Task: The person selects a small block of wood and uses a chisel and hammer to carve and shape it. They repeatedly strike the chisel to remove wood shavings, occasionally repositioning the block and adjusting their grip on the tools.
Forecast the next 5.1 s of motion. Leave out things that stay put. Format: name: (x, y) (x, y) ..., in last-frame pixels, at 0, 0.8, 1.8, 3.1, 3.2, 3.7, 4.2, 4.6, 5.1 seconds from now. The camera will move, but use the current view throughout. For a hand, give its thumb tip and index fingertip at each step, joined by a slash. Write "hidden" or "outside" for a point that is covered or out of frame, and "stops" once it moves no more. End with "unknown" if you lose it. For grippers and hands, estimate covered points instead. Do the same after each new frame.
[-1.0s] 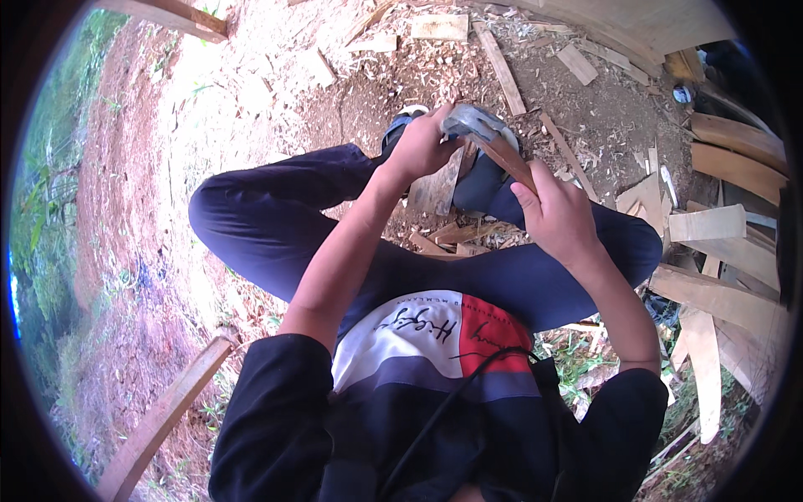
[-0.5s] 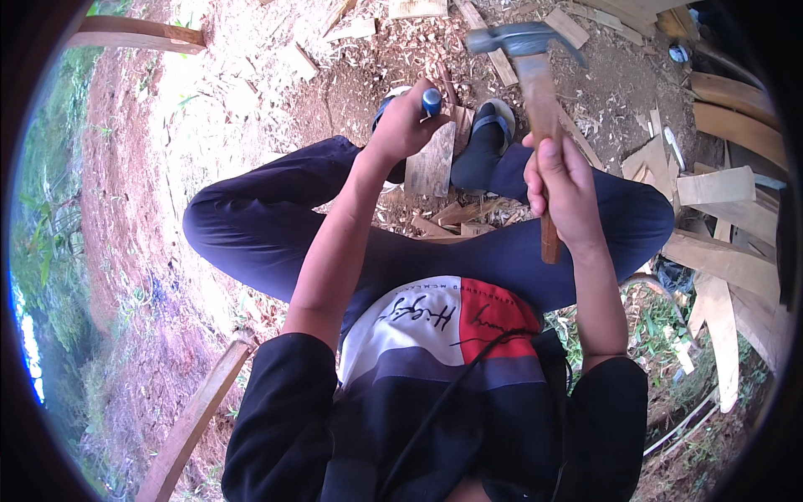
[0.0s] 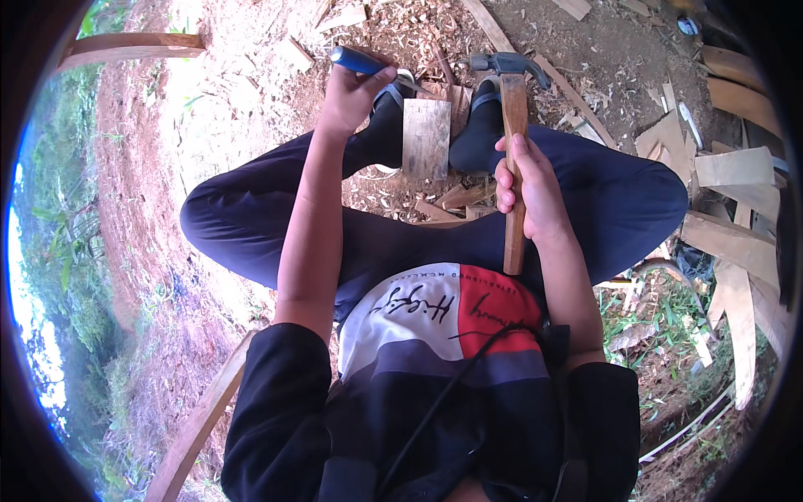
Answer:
claw hammer with wooden handle: (514, 136) (523, 135) (519, 135) (518, 136) (518, 136) (514, 137) (512, 108) (499, 109) (544, 76)
blue-handled chisel: (383, 73) (408, 81) (407, 85) (406, 84) (408, 84) (412, 86) (437, 94) (436, 92) (423, 85)
left hand: (391, 70)/(388, 62) (425, 89)/(418, 80) (428, 91)/(416, 82) (425, 90)/(415, 82) (426, 90)/(416, 82) (432, 93)/(420, 81) (451, 99)/(440, 82) (449, 101)/(441, 75) (438, 96)/(423, 79)
right hand: (519, 135)/(501, 149) (526, 136)/(507, 148) (523, 136)/(505, 150) (521, 136)/(503, 151) (521, 136)/(503, 150) (515, 136)/(499, 151) (542, 141)/(553, 124) (522, 135)/(542, 119) (547, 111)/(532, 110)

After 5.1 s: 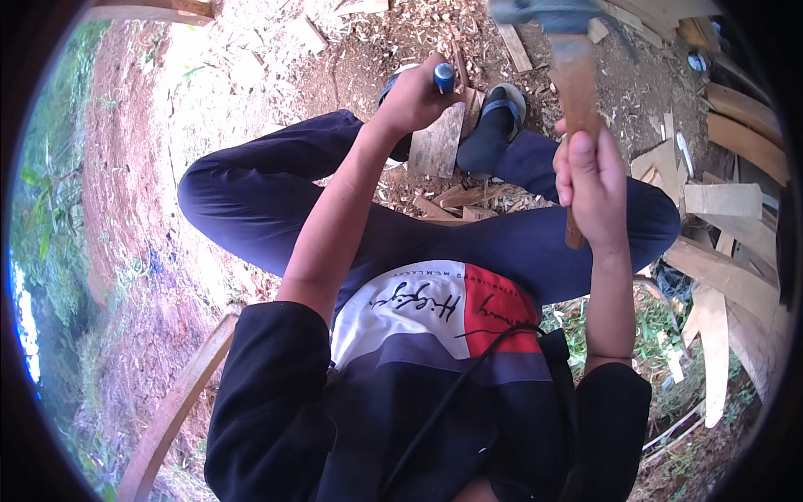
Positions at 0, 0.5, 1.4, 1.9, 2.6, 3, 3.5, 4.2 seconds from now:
claw hammer with wooden handle: (578, 98) (513, 163) (518, 159) hidden hidden (513, 156) hidden hidden
blue-handled chisel: (447, 84) (403, 67) (427, 77) (426, 75) (427, 75) (427, 74) (426, 74) (437, 79)
left hand: (460, 96)/(447, 78) (404, 63)/(404, 56) (442, 84)/(437, 74) (443, 83)/(439, 75) (441, 83)/(436, 74) (444, 82)/(439, 73) (443, 81)/(439, 74) (458, 89)/(447, 77)
right hand: (578, 130)/(561, 126) (519, 152)/(501, 165) (524, 151)/(505, 164) unknown

